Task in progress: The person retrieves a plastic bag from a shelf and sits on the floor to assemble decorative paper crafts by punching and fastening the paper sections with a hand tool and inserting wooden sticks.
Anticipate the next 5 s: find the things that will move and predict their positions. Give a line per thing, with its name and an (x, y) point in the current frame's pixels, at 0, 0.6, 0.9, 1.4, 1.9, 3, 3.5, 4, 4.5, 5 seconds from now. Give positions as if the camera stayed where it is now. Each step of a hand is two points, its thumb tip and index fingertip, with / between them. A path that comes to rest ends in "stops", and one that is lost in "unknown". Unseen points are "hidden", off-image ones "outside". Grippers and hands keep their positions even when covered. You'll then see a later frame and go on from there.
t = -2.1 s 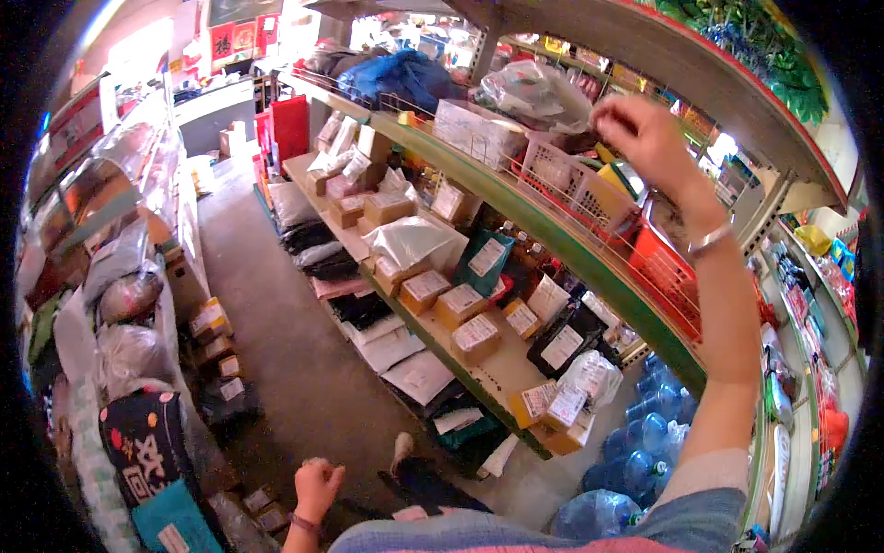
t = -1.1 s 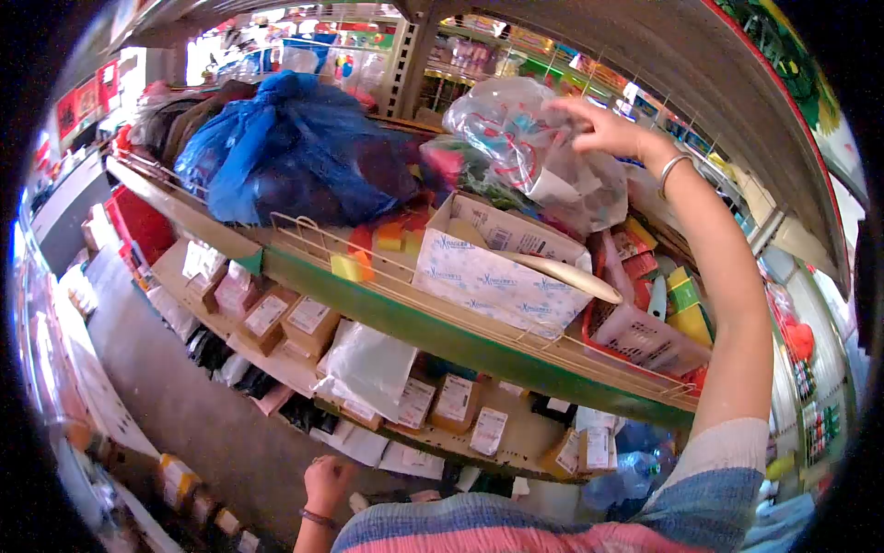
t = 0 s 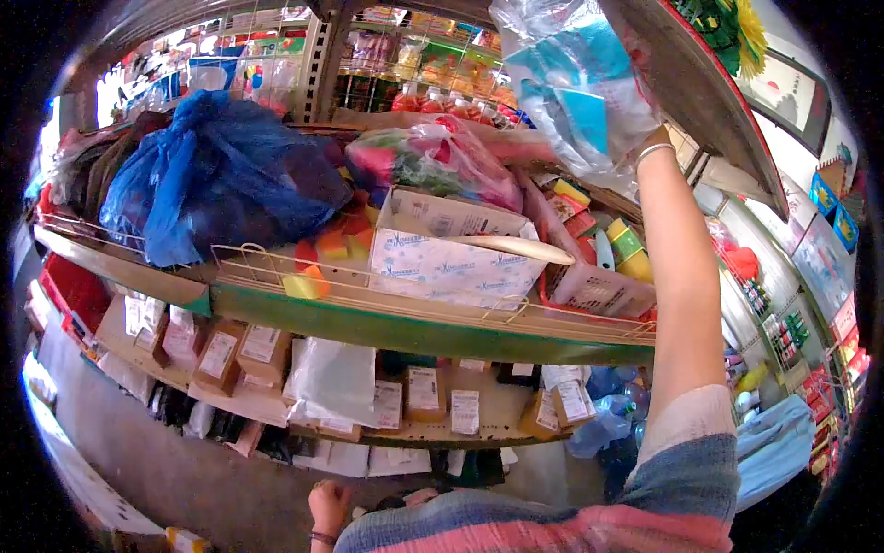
pink plastic bag of colorful paper flowers: (431, 163) (431, 163) (431, 163) (457, 168) (453, 137) (137, 139) (197, 533) outside hidden hidden
left hand: (350, 492)/(340, 496) (331, 472)/(323, 472) (277, 317)/(284, 299) (442, 137)/(447, 124) (429, 53)/(425, 50) unknown

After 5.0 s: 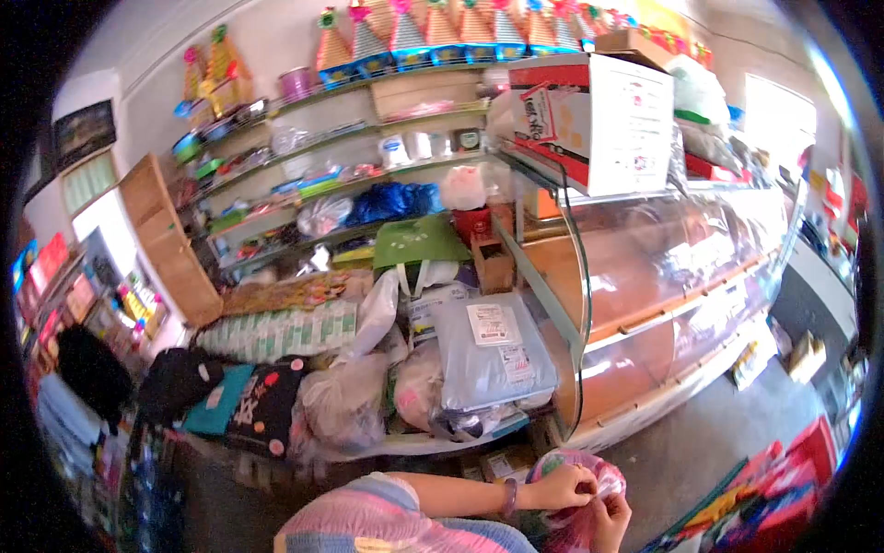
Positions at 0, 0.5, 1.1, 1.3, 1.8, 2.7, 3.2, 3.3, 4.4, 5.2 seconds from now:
pink plastic bag of colorful paper flowers: (572, 495) (682, 409) (785, 373) (793, 369) (819, 333) hidden hidden hidden hidden hidden
left hand: (588, 498)/(591, 490) (689, 411)/(688, 413) (783, 371)/(784, 371) (780, 373)/(782, 374) (813, 334)/(813, 336) unknown
right hand: (596, 501)/(595, 499) (697, 405)/(696, 406) (780, 374)/(777, 373) (793, 362)/(791, 360) (816, 329)/(815, 329) unknown

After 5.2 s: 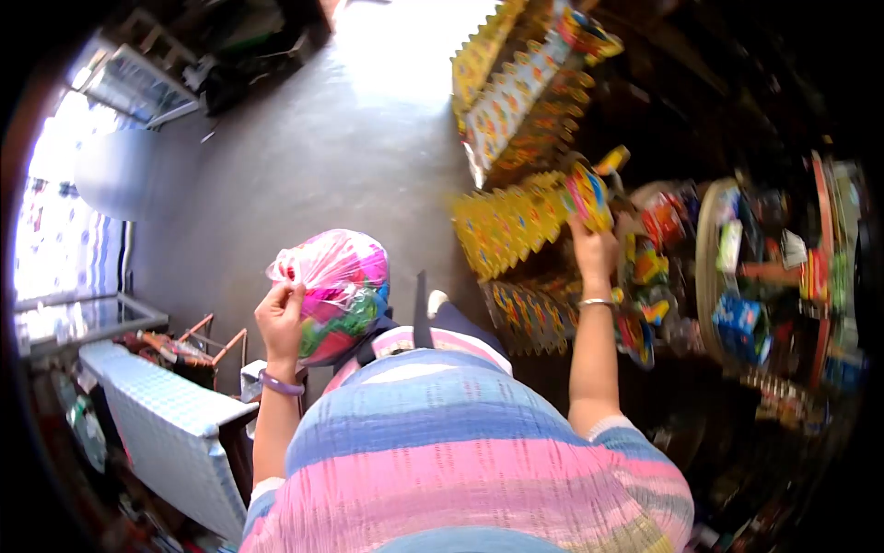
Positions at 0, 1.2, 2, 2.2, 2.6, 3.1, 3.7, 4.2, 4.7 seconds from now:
pink plastic bag of colorful paper flowers: (336, 294) (161, 202) (156, 194) (142, 195) (144, 195) (188, 171) (269, 110) (287, 67) (337, 48)
gold foil paper tower: (525, 221) (390, 144) (298, 96) (252, 98) (220, 106) stops
silver foil paper tower: (546, 315) (384, 193) (309, 113) (267, 87) (241, 81) stops
left hand: (300, 286)/(300, 294) (149, 211)/(151, 213) (144, 201)/(146, 208) (133, 202)/(135, 209) (137, 201)/(138, 207) (184, 177)/(183, 182) (266, 111)/(264, 118) (287, 57)/(286, 63) (328, 43)/(334, 42)
right hand: (574, 217)/(590, 222) (321, 44)/(330, 56) (222, 38)/(231, 42) (184, 45)/(191, 47) (151, 67)/(159, 62) (236, 80)/(242, 81) outside outside outside

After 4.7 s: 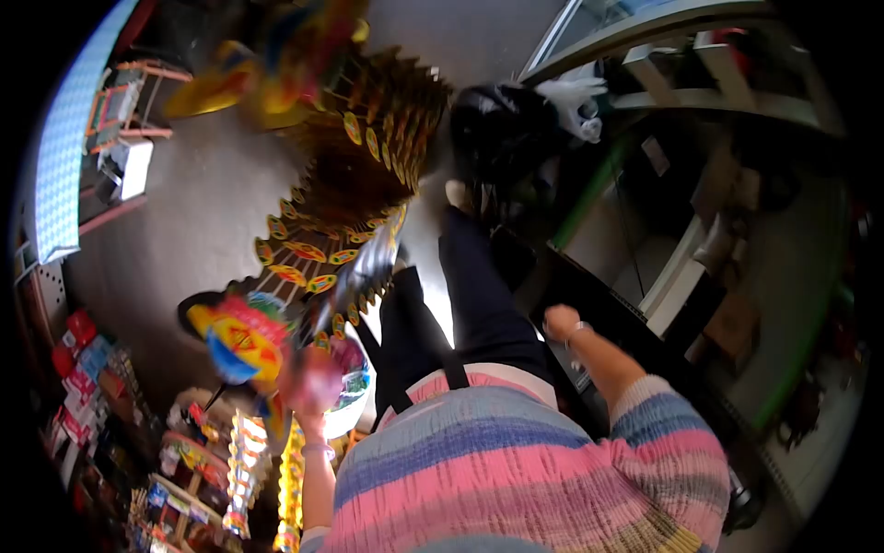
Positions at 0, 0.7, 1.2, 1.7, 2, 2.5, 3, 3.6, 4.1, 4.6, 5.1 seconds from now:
pink plastic bag of colorful paper flowers: (336, 380) (339, 367) (341, 360) (387, 406) (498, 289) (540, 205) (532, 207) stops
gold foil paper tower: (366, 118) (366, 118) (366, 118) (366, 118) (366, 118) (366, 118) (366, 118) (366, 118) (366, 118) (366, 118) (388, 200)
silver foil paper tower: (318, 270) (318, 270) (318, 270) (318, 270) (318, 270) (318, 270) (318, 270) (344, 237) (358, 232) (309, 316) (310, 330)
left hand: (317, 394)/(313, 402) (332, 363)/(336, 372) (326, 366)/(333, 369) (420, 442)/(404, 447) (501, 334)/(482, 332) (551, 213)/(547, 214) (534, 218)/(531, 216) (401, 276)/(391, 284) (370, 284)/(370, 284) (358, 330)/(351, 342) (395, 281)/(390, 281)
right hand: (546, 325)/(550, 324) (494, 242)/(489, 238) (499, 208)/(499, 208) (503, 239)/(485, 239) (554, 230)/(531, 220) (565, 187)/(556, 181) (549, 184)/(549, 175) (442, 183)/(438, 173) (412, 204)/(418, 197) (397, 268)/(401, 263) (411, 267)/(414, 263)

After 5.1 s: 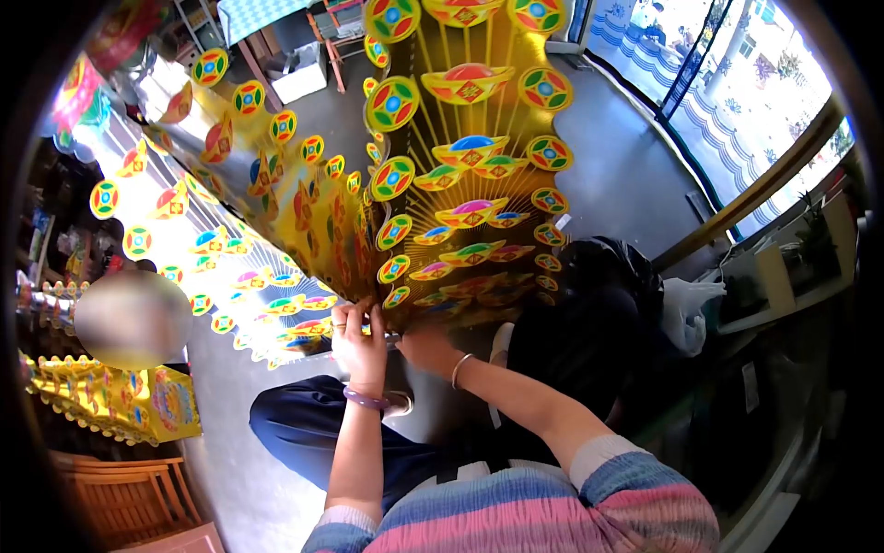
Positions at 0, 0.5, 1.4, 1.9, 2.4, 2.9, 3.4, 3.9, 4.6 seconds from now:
gold foil paper tower: (467, 187) (428, 196) (467, 211) (457, 217) (453, 216) (453, 211) (453, 212) (455, 219) (456, 223)
silver foil paper tower: (228, 242) (210, 270) (179, 252) (183, 266) (183, 273) (190, 264) (193, 264) (191, 285) (208, 274)
right hand: (403, 347)/(411, 349) (658, 315)/(647, 313) (537, 370)/(538, 366) (552, 363)/(553, 363) (576, 342)/(576, 343) (532, 365)/(538, 353) (544, 345)/(552, 338) (585, 363)/(592, 356) (630, 398)/(630, 392)

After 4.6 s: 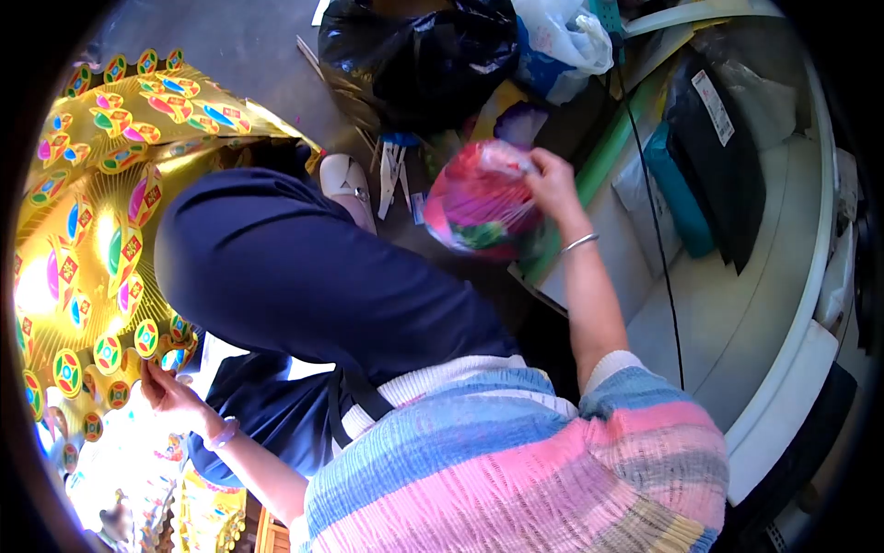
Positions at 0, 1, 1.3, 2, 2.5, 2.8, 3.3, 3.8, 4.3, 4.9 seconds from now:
pink plastic bag of colorful paper flowers: (483, 200) (551, 120) stops
gold foil paper tower: (110, 221) (107, 230) (103, 234) (101, 245) (113, 251) (115, 250) (121, 244) (120, 246) (113, 251) (82, 270)
black plastic bag: (417, 62) (417, 62) (427, 37) (408, 51) (415, 35) (416, 27) (409, 57) stops
right hand: (528, 169)/(525, 160) (379, 149)/(369, 125) (403, 81)/(409, 60) (384, 142)/(368, 133) (420, 96)/(421, 94) (436, 93)/(434, 89) (409, 142)/(395, 136) (476, 148)/(477, 147) (435, 141)/(439, 130) (464, 164)/(448, 166)

